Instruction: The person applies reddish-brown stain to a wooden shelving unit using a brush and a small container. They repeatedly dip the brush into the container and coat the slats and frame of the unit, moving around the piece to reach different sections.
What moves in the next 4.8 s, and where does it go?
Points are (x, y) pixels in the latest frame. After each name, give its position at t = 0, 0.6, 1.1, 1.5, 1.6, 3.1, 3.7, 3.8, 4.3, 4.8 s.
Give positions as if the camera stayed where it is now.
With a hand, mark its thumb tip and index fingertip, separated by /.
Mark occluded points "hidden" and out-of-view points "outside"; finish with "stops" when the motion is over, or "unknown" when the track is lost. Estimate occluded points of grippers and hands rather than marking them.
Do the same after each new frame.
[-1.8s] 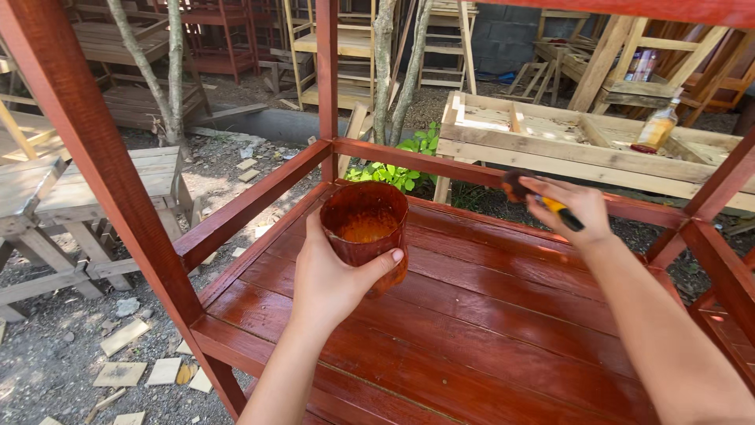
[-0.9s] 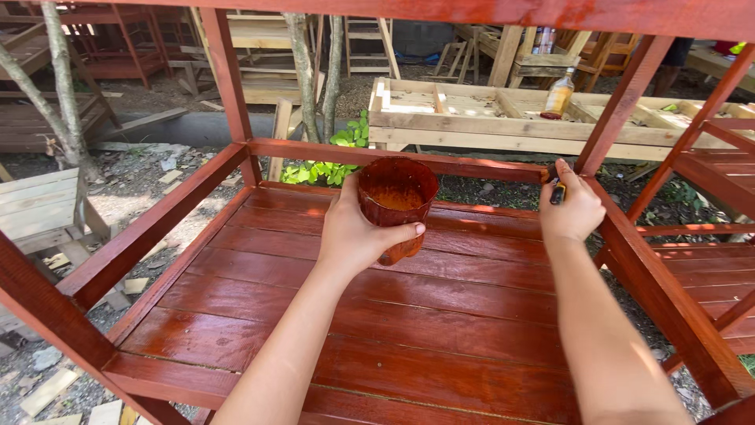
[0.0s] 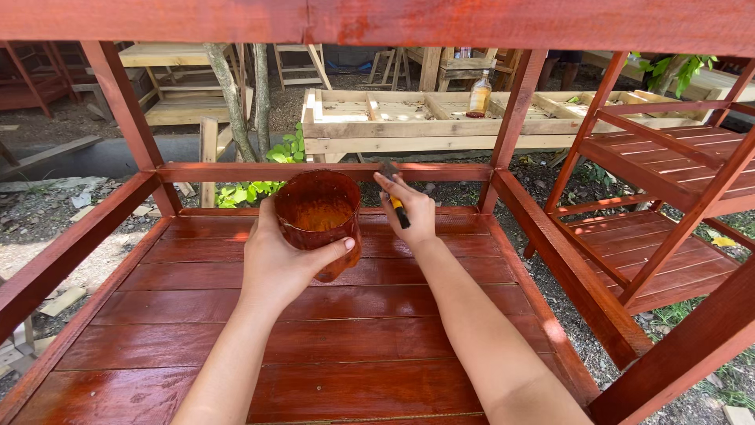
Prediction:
cut plastic bottle stain container: (320, 221) (327, 221) (327, 224) (322, 221) (329, 219) (19, 315) (62, 305) (61, 308) (68, 304) (44, 312)
yellow and black handled paintbrush: (394, 196) (416, 194) (449, 183) (464, 182) (443, 170) (215, 140) (211, 203) (211, 196) (210, 193) (203, 175)
left hand: (348, 243)/(292, 197) (354, 246)/(297, 194) (355, 252)/(299, 200) (352, 247)/(293, 198) (359, 246)/(301, 194) (85, 321)/outside (112, 316)/(4, 278) (111, 318)/(2, 281) (120, 317)/(5, 280) (99, 326)/outside
right hand: (391, 193)/(384, 174) (412, 187)/(405, 162) (441, 192)/(446, 167) (451, 173)/(452, 164) (435, 168)/(436, 154) (179, 147)/(215, 150) (219, 203)/(189, 203) (223, 193)/(189, 194) (220, 194)/(196, 202) (215, 190)/(187, 172)

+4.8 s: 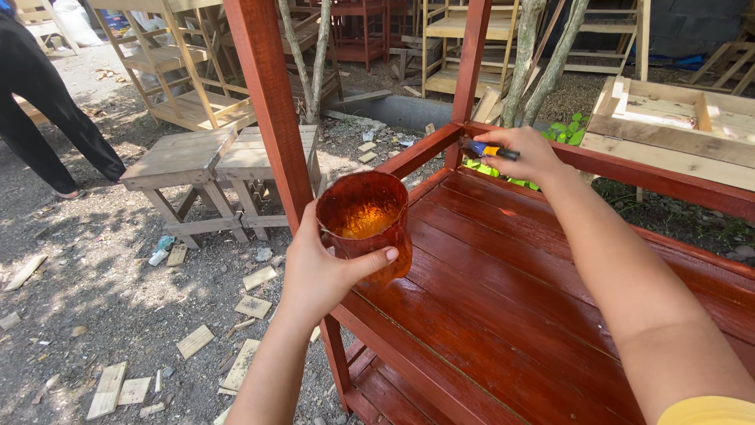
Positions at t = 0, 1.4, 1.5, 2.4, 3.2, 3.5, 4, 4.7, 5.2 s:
cut plastic bottle stain container: (366, 224) (399, 222) (401, 219) (389, 221) (402, 218) (431, 220) (447, 219) (415, 207) (381, 236)
yellow and black handled paintbrush: (485, 150) (503, 165) (493, 144) (477, 147) (540, 172) (544, 183) (592, 190) (576, 180) (469, 230)
left hand: (392, 254)/(343, 197) (428, 252)/(380, 190) (431, 250)/(380, 186) (418, 254)/(366, 192) (431, 249)/(377, 187) (459, 253)/(406, 187) (479, 250)/(423, 181) (447, 243)/(386, 175) (414, 256)/(355, 199)
right hand: (489, 167)/(473, 143) (505, 173)/(513, 162) (488, 166)/(493, 152) (471, 166)/(472, 151) (553, 187)/(553, 169) (538, 199)/(539, 178) (595, 214)/(601, 199) (569, 188)/(561, 164) (469, 242)/(454, 226)

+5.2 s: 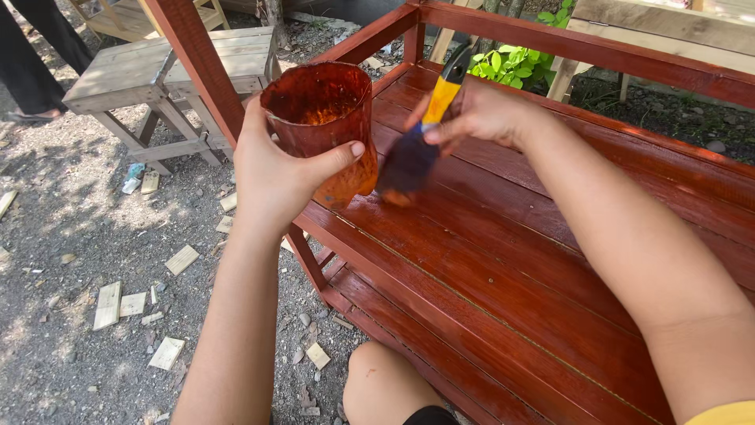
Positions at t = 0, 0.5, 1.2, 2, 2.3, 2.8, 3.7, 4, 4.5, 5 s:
cut plastic bottle stain container: (323, 129) (246, 132) (205, 186) (201, 196) (206, 195) (219, 191) (212, 196) (214, 195) (232, 195) (232, 194)
yellow and black handled paintbrush: (427, 128) (436, 152) (340, 129) (300, 162) (299, 129) (346, 129) (310, 134) (348, 109) (341, 105) (375, 69)
left hand: (357, 147)/(293, 90) (285, 142)/(215, 94) (241, 194)/(164, 155) (237, 198)/(162, 173) (243, 196)/(165, 170) (252, 196)/(182, 169) (247, 198)/(181, 171) (250, 198)/(186, 174) (267, 203)/(199, 172) (269, 203)/(203, 172)
right hand: (426, 140)/(412, 125) (437, 149)/(420, 149) (328, 131)/(334, 120) (290, 174)/(301, 152) (288, 144)/(297, 124) (329, 137)/(339, 130) (302, 150)/(293, 139) (329, 120)/(343, 106) (325, 105)/(335, 95) (361, 72)/(369, 59)

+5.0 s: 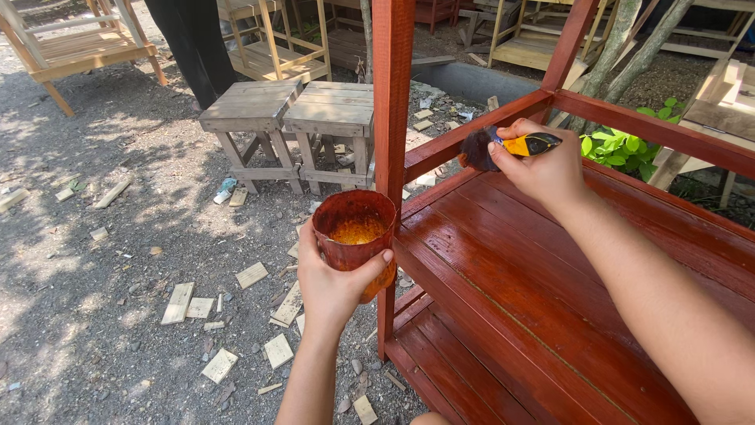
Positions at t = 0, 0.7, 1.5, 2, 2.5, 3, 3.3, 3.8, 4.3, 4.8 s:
cut plastic bottle stain container: (356, 238) (363, 236) (367, 233) (391, 229) (401, 233) (427, 215) (423, 214) (409, 217) (385, 218) (327, 178)
yellow and black handled paintbrush: (505, 146) (462, 177) (527, 116) (482, 196) (593, 110) (558, 91) (524, 101) (556, 92) (513, 92) (479, 145)
left hand: (389, 254)/(334, 212) (394, 253)/(342, 213) (391, 241)/(346, 207) (420, 239)/(371, 197) (429, 244)/(380, 201) (461, 241)/(401, 192) (461, 238)/(399, 188) (444, 243)/(380, 188) (421, 237)/(361, 189) (367, 201)/(308, 153)
right hand: (491, 147)/(500, 137) (448, 180)/(456, 163) (512, 117)/(523, 106) (468, 201)/(467, 181) (574, 107)/(587, 95) (547, 95)/(549, 80) (509, 112)/(510, 98) (546, 82)/(548, 76) (505, 78)/(507, 60) (482, 132)/(482, 128)

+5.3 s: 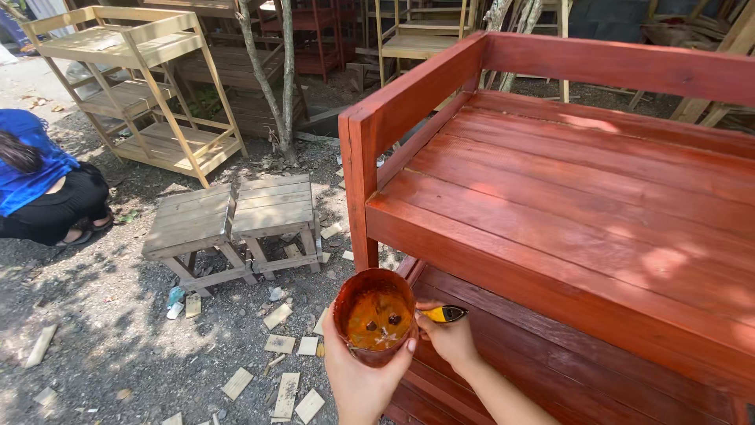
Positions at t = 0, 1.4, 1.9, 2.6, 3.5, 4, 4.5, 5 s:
cut plastic bottle stain container: (375, 316) outside outside (703, 134) (555, 120) (615, 171) (600, 185) outside
yellow and black handled paintbrush: (436, 314) hidden outside outside outside outside hidden outside
left hand: (409, 341)/(346, 300) outside outside outside/(659, 79) (594, 171)/(522, 85) (657, 230)/(574, 129) (657, 238)/(559, 145) outside
right hand: (421, 314)/(420, 308) outside outside outside outside outside unknown

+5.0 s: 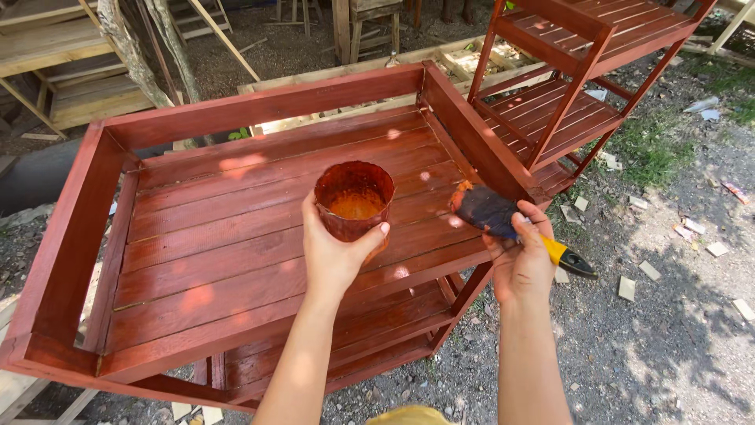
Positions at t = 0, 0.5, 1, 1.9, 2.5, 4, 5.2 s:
cut plastic bottle stain container: (354, 204) (337, 197) (328, 203) (364, 209) (355, 208) (400, 215) (422, 227)
yellow and black handled paintbrush: (521, 228) (487, 224) (517, 217) (525, 235) (516, 218) (534, 194) (575, 242)
left hand: (383, 226)/(327, 185) (372, 211)/(310, 177) (360, 223)/(299, 189) (393, 229)/(336, 191) (384, 228)/(326, 189) (428, 236)/(375, 196) (435, 256)/(396, 199)
right hand: (520, 216)/(526, 206) (479, 211)/(481, 204) (508, 205)/(521, 197) (513, 221)/(523, 212) (505, 208)/(515, 197) (514, 199)/(518, 187) (558, 233)/(569, 222)

